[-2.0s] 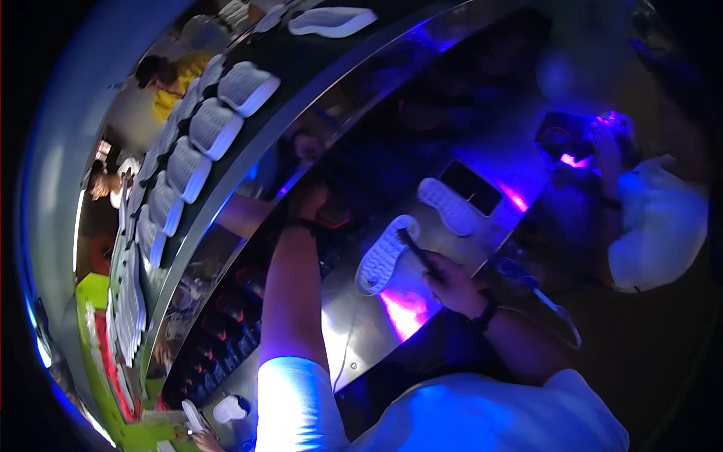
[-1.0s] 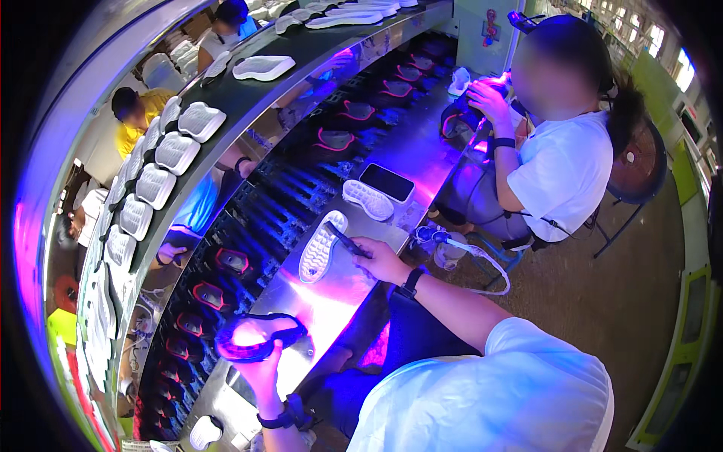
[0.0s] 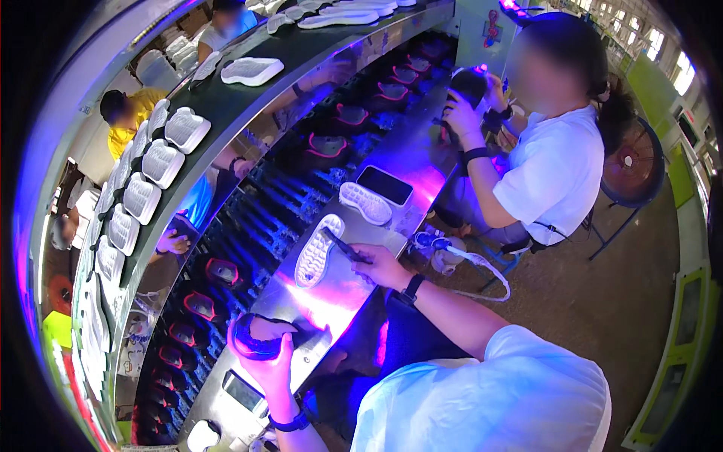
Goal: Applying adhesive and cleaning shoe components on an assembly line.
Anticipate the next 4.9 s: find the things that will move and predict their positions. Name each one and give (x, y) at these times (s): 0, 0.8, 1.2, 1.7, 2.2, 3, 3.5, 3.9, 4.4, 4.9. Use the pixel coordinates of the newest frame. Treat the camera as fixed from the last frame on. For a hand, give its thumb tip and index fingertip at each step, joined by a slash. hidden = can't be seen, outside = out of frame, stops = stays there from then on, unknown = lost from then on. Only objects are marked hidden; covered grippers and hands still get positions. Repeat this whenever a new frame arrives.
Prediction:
black-handled glue brush: (342, 246) (335, 312) (357, 323) (373, 335) (391, 332) (383, 290) (354, 261) (331, 268) (354, 276) (402, 298)
black shoe upper with red trim: (267, 336) (321, 362) (322, 363) (326, 359) (324, 354) (314, 311) (303, 287) (315, 313) (332, 326) (335, 319)
left hand: (289, 335)/(236, 320) (355, 383)/(338, 373) (352, 383)/(339, 371) (365, 375)/(325, 363) (369, 363)/(324, 351) (348, 311)/(283, 287) (318, 319)/(271, 281) (346, 345)/(296, 306) (355, 345)/(324, 312) (328, 320)/(323, 306)
right hand: (355, 268)/(346, 250) (346, 318)/(336, 307) (368, 331)/(358, 321) (386, 341)/(370, 331) (401, 341)/(387, 331) (395, 302)/(383, 285) (356, 277)/(348, 264) (343, 279)/(330, 261) (368, 286)/(352, 274) (414, 306)/(398, 296)

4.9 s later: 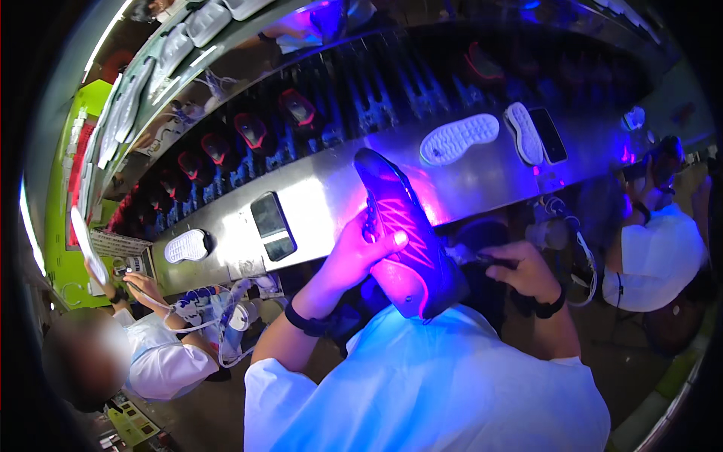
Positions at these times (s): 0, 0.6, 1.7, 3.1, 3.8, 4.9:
black-handled glue brush: (480, 258) (499, 249) (479, 191) (491, 152) (490, 147) (502, 145)
black shoe upper with red trim: (407, 235) (402, 229) (415, 221) (332, 108) hidden (336, 94)
black shoe upper with red trim: hidden hidden (455, 66) (455, 66) (455, 66) (433, 133)
left hand: (404, 235)/(399, 209) (393, 218)/(391, 205) (396, 220)/(430, 231) (342, 80)/(335, 92) (381, 66)/(371, 66) (419, 118)/(407, 109)
right hand: (486, 275)/(477, 253) (505, 267)/(498, 247) (496, 202)/(485, 178) (492, 171)/(491, 155) (492, 169)/(492, 151) (503, 166)/(499, 153)

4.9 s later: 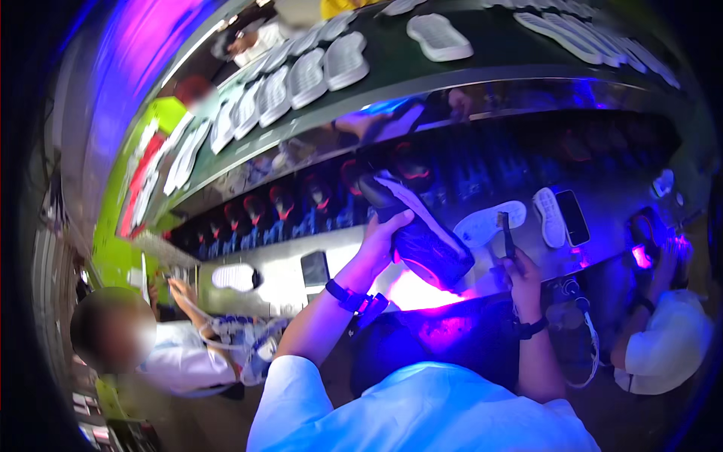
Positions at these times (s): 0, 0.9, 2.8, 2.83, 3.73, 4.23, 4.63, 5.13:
black-handled glue brush: (508, 240) (457, 291) (501, 334) (501, 333) (510, 326) (524, 291) (509, 254) (490, 250)
black shoe upper with red trim: (418, 232) (400, 318) (435, 307) (435, 307) (450, 289) (451, 261) (445, 240) (439, 268)
left hand: (411, 214)/(406, 202) (415, 356)/(409, 329) (458, 325)/(444, 288) (460, 323)/(445, 286) (480, 301)/(453, 258) (482, 284)/(452, 229) (459, 273)/(434, 208) (445, 315)/(431, 244)
right hand: (505, 263)/(505, 248) (460, 300)/(461, 290) (500, 350)/(503, 334) (500, 351)/(503, 335) (505, 345)/(507, 332) (520, 308)/(528, 288) (503, 269)/(509, 252) (497, 267)/(494, 247)

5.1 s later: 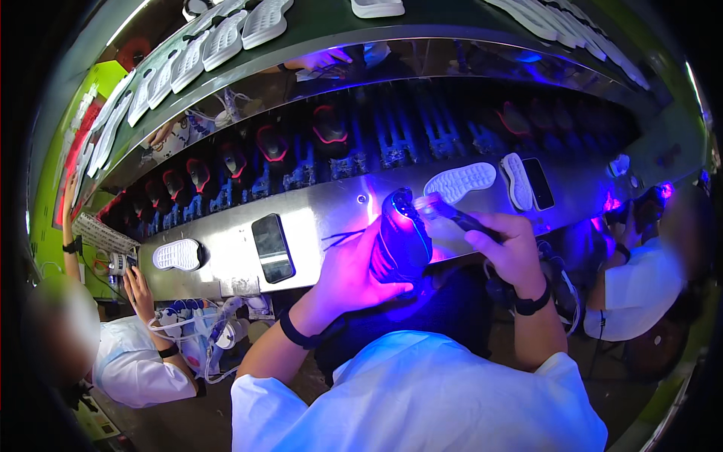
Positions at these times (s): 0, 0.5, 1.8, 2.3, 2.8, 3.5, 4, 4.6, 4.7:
black-handled glue brush: (458, 217) (470, 233) (492, 283) (516, 264) (498, 236) (482, 266) (468, 247) (492, 194) (494, 194)
black shoe upper with red trim: (401, 240) (418, 269) (415, 270) (436, 260) (431, 259) (422, 269) (404, 204) (360, 127) (360, 126)
left hand: (408, 290)/(387, 210) (431, 307)/(412, 240) (412, 251)/(406, 236) (409, 228)/(429, 240) (402, 249)/(436, 258) (409, 264)/(447, 272) (400, 206)/(388, 172) (406, 106)/(396, 110) (428, 111)/(417, 115)
right hand: (467, 237)/(462, 214) (479, 250)/(473, 229) (504, 296)/(498, 279) (521, 279)/(522, 258) (518, 249)/(515, 227) (482, 276)/(479, 258) (473, 260)/(473, 249) (490, 217)/(490, 202) (493, 215)/(493, 201)

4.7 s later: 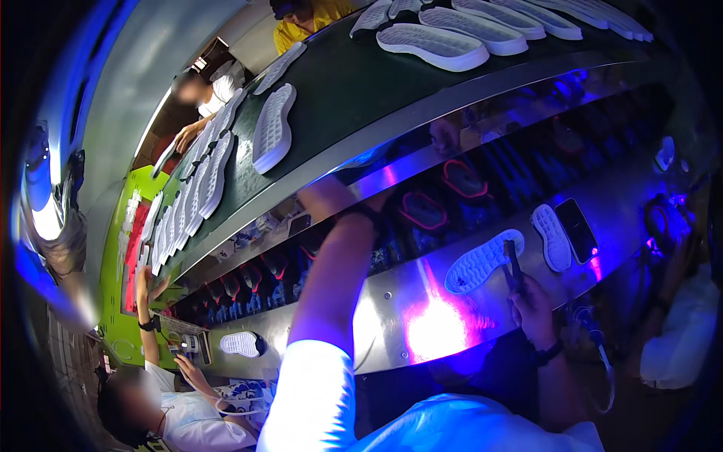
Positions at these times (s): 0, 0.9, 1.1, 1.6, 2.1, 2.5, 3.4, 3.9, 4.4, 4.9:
black-handled glue brush: (514, 267) (512, 272) (513, 269) (530, 250) (535, 258) (477, 325) (482, 354) (493, 363) (518, 365) (536, 354)
black shoe upper with red trim: (464, 179) (463, 177) (451, 190) (380, 327) (377, 352) (407, 373) (417, 367) (420, 373) (437, 373) (457, 345)
left hand: (422, 185)/(416, 189) (452, 160)/(446, 157) (439, 169)/(436, 169) (406, 312)/(380, 279) (439, 351)/(398, 294) (444, 399)/(421, 376) (432, 398)/(434, 378) (451, 396)/(441, 368) (469, 378)/(458, 347) (495, 348)/(466, 303)
right hand: (514, 295)/(515, 275) (511, 297)/(516, 278) (509, 293)/(512, 273) (527, 277)/(527, 257) (534, 284)/(536, 264) (486, 337)/(486, 320) (485, 366)/(483, 354) (498, 376)/(493, 362) (518, 378)/(514, 363) (533, 373)/(538, 355)

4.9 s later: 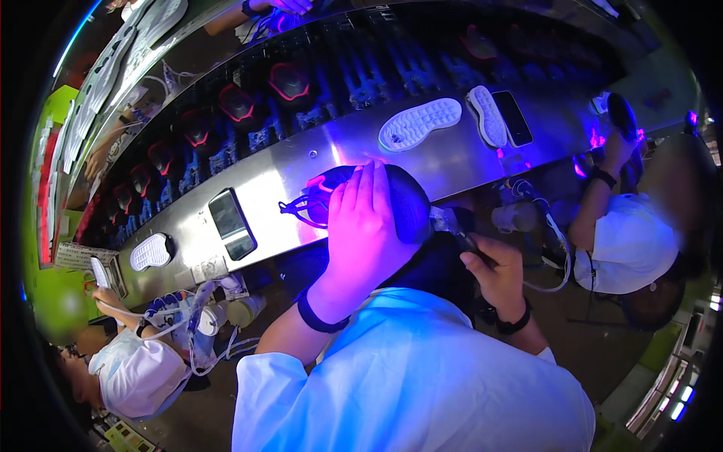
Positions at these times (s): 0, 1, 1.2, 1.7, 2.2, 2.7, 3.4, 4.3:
black-handled glue brush: (461, 235) (418, 154) (417, 161) (436, 177) (463, 234) (481, 229) (477, 173) (430, 146)
black shoe upper with red trim: (373, 203) (355, 189) (367, 207) (391, 218) (388, 208) (374, 211) (397, 205) (375, 191)
left hand: (414, 222)/(379, 161) (371, 245)/(332, 170) (385, 262)/(351, 183) (397, 230)/(386, 191) (386, 198)/(376, 177) (367, 197)/(362, 182) (356, 198)/(392, 205) (362, 189)/(379, 165)
right hand: (461, 256)/(464, 237) (428, 169)/(419, 145) (426, 185)/(417, 159) (449, 197)/(441, 176) (472, 246)/(465, 229) (489, 246)/(486, 227) (492, 192)/(486, 164) (437, 165)/(434, 147)

